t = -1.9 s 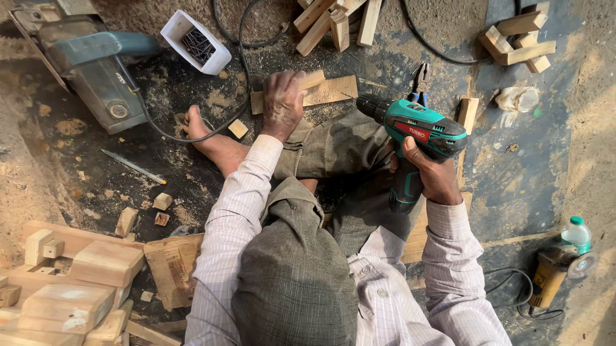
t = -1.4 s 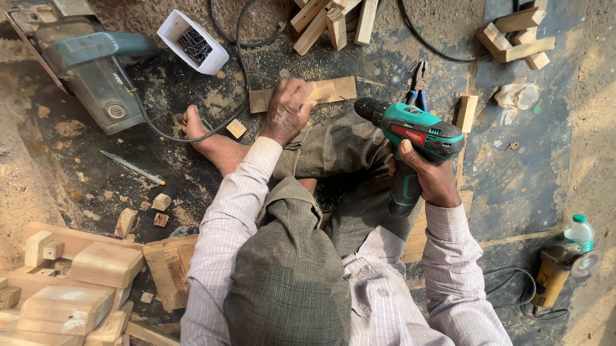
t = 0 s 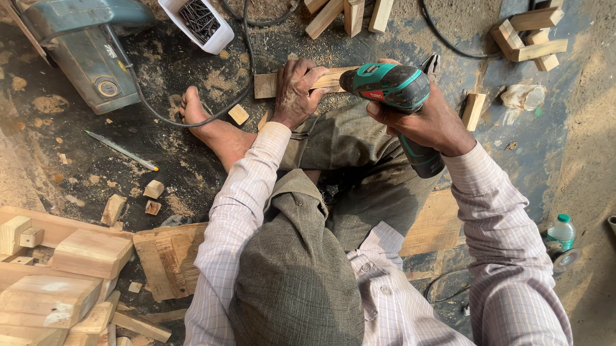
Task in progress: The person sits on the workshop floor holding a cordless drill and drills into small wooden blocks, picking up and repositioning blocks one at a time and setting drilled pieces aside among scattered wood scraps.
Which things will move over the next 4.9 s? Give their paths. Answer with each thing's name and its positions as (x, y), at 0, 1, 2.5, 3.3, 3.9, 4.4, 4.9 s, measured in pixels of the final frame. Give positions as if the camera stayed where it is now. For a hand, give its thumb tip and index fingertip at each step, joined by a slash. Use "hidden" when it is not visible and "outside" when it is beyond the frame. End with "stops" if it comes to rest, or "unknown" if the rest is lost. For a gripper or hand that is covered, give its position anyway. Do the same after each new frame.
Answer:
teal cordless drill: (390, 88) (380, 81) (369, 80) (367, 81) (392, 91) (372, 87) (369, 87)
left hand: (325, 92)/(327, 72) (330, 90)/(327, 69) (329, 88)/(329, 69) (337, 89)/(328, 68) (335, 88)/(330, 68) (323, 90)/(321, 70) (324, 90)/(322, 69)
right hand: (370, 110)/(375, 65) (358, 112)/(363, 60) (349, 112)/(353, 73) (349, 110)/(351, 68) (371, 115)/(368, 69) (356, 114)/(355, 65) (351, 114)/(351, 64)

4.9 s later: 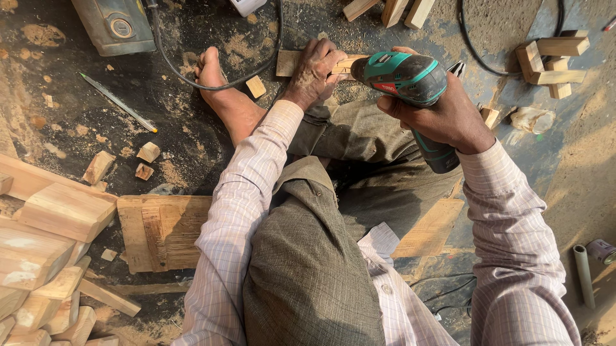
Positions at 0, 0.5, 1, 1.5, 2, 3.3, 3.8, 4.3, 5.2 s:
teal cordless drill: (404, 79) (403, 78) (403, 74) (395, 75) (391, 71) (381, 69) (383, 71) (430, 82) (449, 162)
small wooden block: (345, 65) (345, 65) (345, 65) (345, 66) (343, 65) (339, 64) (339, 64) (351, 64) outside
left hand: (340, 77)/(344, 55) (341, 76)/(344, 56) (344, 76)/(345, 55) (346, 74)/(347, 53) (347, 72)/(346, 53) (341, 73)/(345, 52) (335, 74)/(342, 55) (345, 76)/(343, 55) (401, 20)/outside
right hand: (381, 104)/(389, 51) (379, 105)/(388, 49) (380, 103)/(381, 58) (376, 108)/(384, 49) (368, 104)/(374, 45) (359, 101)/(366, 49) (359, 101)/(368, 49) (405, 114)/(414, 53) (459, 174)/(432, 154)

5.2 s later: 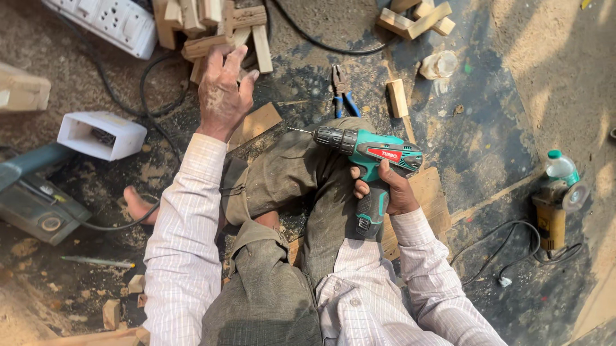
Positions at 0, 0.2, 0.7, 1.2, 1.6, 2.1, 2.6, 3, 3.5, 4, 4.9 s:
teal cordless drill: (375, 154) (369, 151) (357, 151) (360, 152) (351, 147) (354, 138) (363, 140) (366, 141) (310, 133) (284, 126) (270, 127)
small wooden block: (396, 23) (396, 23) (396, 23) (385, 30) (356, 36) (292, 70) (235, 123) (228, 132) (241, 128) stops
left hand: (254, 74)/(244, 47) (262, 72)/(262, 42) (330, 25)/(335, 6) (369, 41)/(368, 21) (333, 43)/(333, 31) (258, 72)/(269, 69) (229, 134)/(225, 116) (227, 141)/(222, 124) (254, 135)/(241, 119) (256, 133)/(245, 118) (258, 133)/(245, 119)
right hand: (387, 162)/(360, 154) (377, 161)/(352, 152) (361, 162)/(338, 155) (360, 161)/(336, 156) (360, 158)/(335, 151) (362, 149)/(339, 142) (372, 150)/(348, 143) (373, 150)/(349, 141) (299, 158)/(298, 114) (274, 154)/(263, 110) (263, 156)/(244, 111)

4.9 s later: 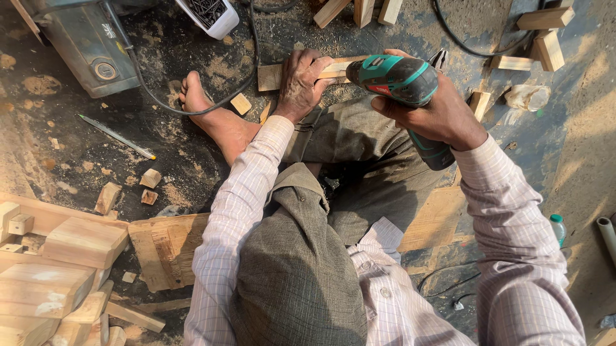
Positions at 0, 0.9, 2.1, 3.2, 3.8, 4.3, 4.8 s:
teal cordless drill: (397, 80) (389, 74) (380, 76) (394, 83) (380, 79) (371, 77) (366, 77)
right hand: (372, 105)/(379, 51) (367, 106)/(372, 50) (362, 108)/(367, 53) (372, 111)/(370, 61) (361, 108)/(361, 55) (352, 110)/(354, 53) (350, 112)/(349, 54)

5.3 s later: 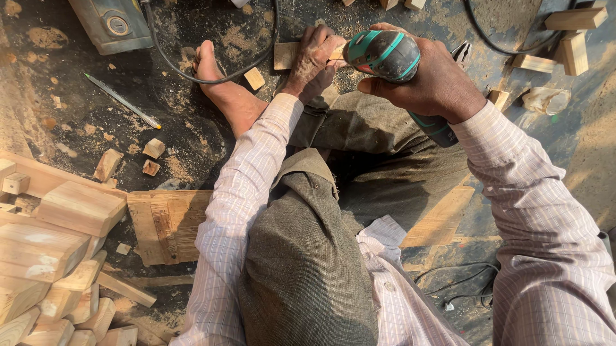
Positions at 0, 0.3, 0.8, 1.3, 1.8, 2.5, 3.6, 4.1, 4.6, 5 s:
teal cordless drill: (383, 55) (380, 56) (375, 57) (374, 57) (421, 69) (452, 136) (432, 140) (434, 122) (449, 131) (452, 128)
small wooden block: (338, 53) (336, 54) (334, 54) (334, 54) (345, 50) outside outside outside hidden hidden
small wooden block: (534, 63) (534, 63) (534, 63) (534, 63) (534, 63) (534, 63) (504, 69) outside (344, 45) (330, 50)
left hand: (342, 60)/(342, 40) (338, 60)/(343, 41) (337, 62)/(340, 41) (333, 61)/(340, 40) (340, 63)/(341, 42) outside (480, 67)/(497, 59) outside (322, 53)/(331, 30) (318, 59)/(324, 37)
right hand: (362, 93)/(369, 31) (358, 92)/(366, 32) (354, 95)/(366, 31) (352, 91)/(361, 34) (393, 104)/(403, 40) (456, 151)/(434, 131) (424, 141)/(403, 138) (431, 135)/(410, 122) (443, 142)/(426, 125) (447, 139)/(433, 121)

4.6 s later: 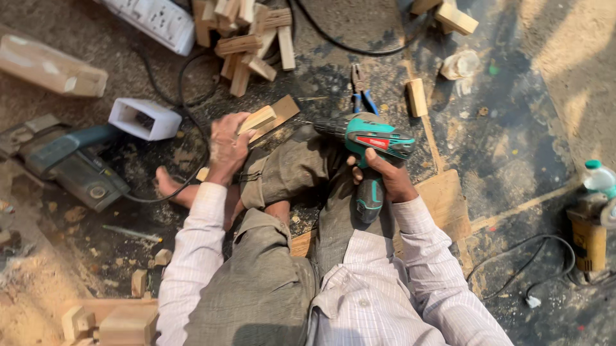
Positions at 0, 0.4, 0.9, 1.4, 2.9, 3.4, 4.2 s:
teal cordless drill: (373, 139) (373, 136) (343, 131) (303, 121) (285, 114) stops
small wooden block: (255, 121) (252, 127) (264, 122) stops
left hand: (250, 131)/(247, 114) (257, 134)/(251, 118) (277, 128)/(265, 114) stops
right hand: (369, 152)/(356, 142) (370, 148)/(359, 137) (332, 150)/(334, 122) (290, 144)/(287, 106) (280, 144)/(269, 106) stops

